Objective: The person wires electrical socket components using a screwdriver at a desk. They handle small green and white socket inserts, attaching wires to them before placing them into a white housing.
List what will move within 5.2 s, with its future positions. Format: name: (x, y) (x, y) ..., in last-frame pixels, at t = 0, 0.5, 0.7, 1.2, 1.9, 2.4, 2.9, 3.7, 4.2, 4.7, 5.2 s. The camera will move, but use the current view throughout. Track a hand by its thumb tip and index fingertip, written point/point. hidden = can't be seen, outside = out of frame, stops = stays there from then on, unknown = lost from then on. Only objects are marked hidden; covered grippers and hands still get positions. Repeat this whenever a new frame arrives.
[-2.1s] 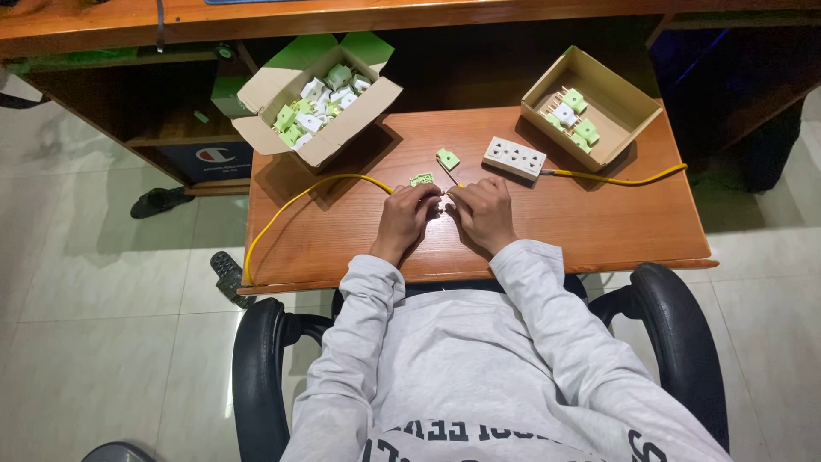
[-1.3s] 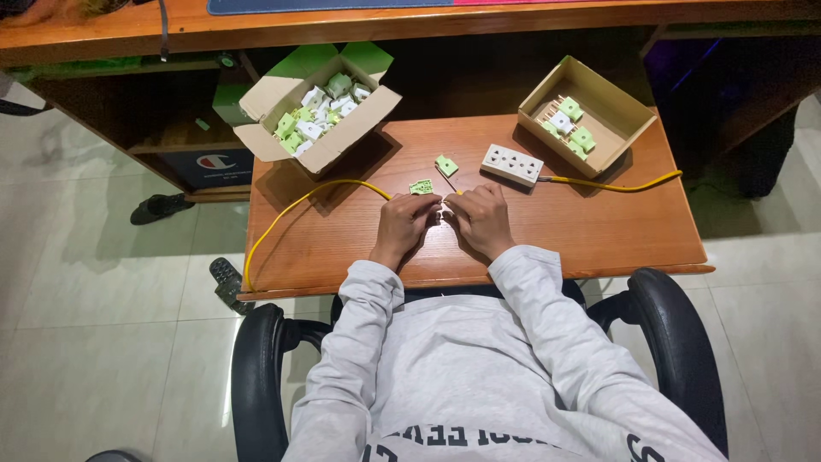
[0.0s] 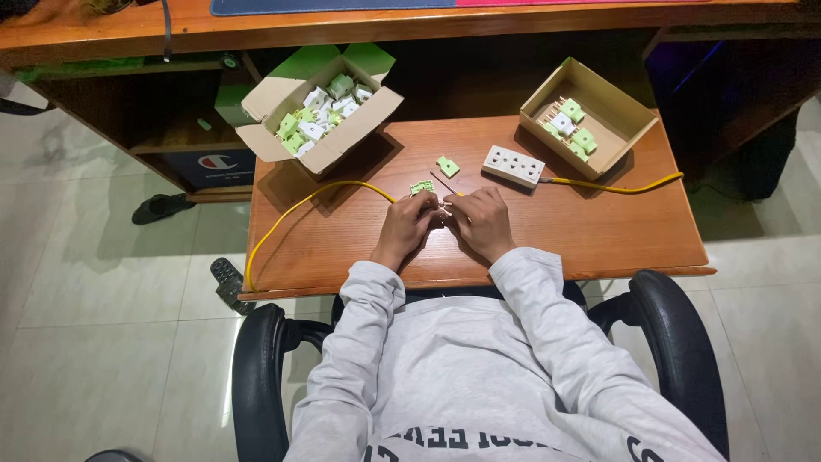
right hand: (445, 207)/(445, 202) (445, 206)/(445, 206) (446, 206)/(446, 205) (441, 211)/(440, 214) (441, 214)/(437, 218) (447, 207)/(443, 211) (443, 207)/(441, 209) (443, 210)/(441, 212) (451, 200)/(448, 199) stops

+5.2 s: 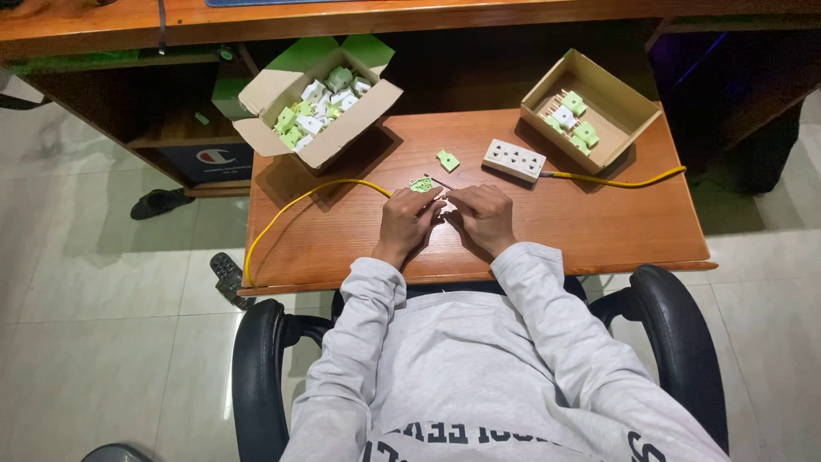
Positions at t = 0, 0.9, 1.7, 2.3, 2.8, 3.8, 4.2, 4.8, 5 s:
screwdriver with yellow-orange handle: (449, 187) (459, 193) (468, 181) (448, 187) (447, 187) (445, 186) (453, 181) stops
right hand: (452, 196)/(445, 196) (464, 201)/(467, 187) (481, 169)/(476, 174) (464, 173)/(453, 181) (470, 176)/(449, 180) (440, 189)/(461, 170) (443, 192)/(468, 170) (446, 189)/(457, 170) (446, 188)/(462, 167)

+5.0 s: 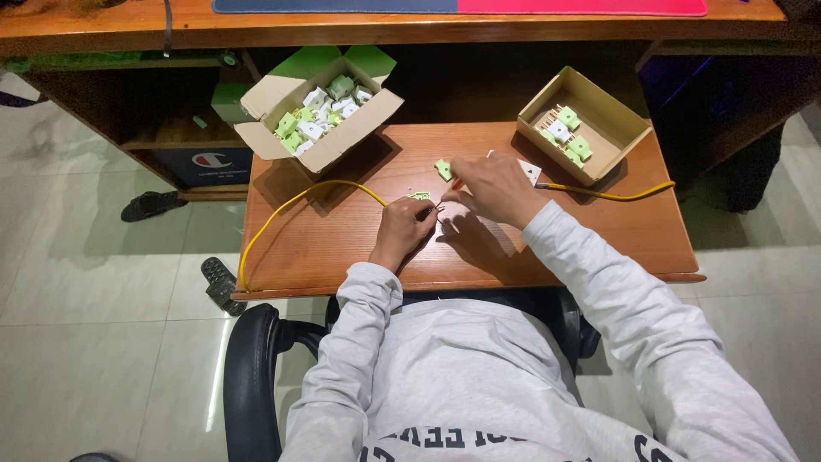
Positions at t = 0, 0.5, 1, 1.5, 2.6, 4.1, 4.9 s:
screwdriver with yellow-orange handle: (453, 187) (455, 187) (449, 191) (441, 197) (435, 199) (469, 191) (469, 187)
right hand: (445, 197)/(460, 177) (443, 193)/(460, 178) (444, 198)/(448, 187) (434, 203)/(438, 184) (433, 205)/(438, 193) (474, 202)/(472, 188) (441, 209)/(437, 208)

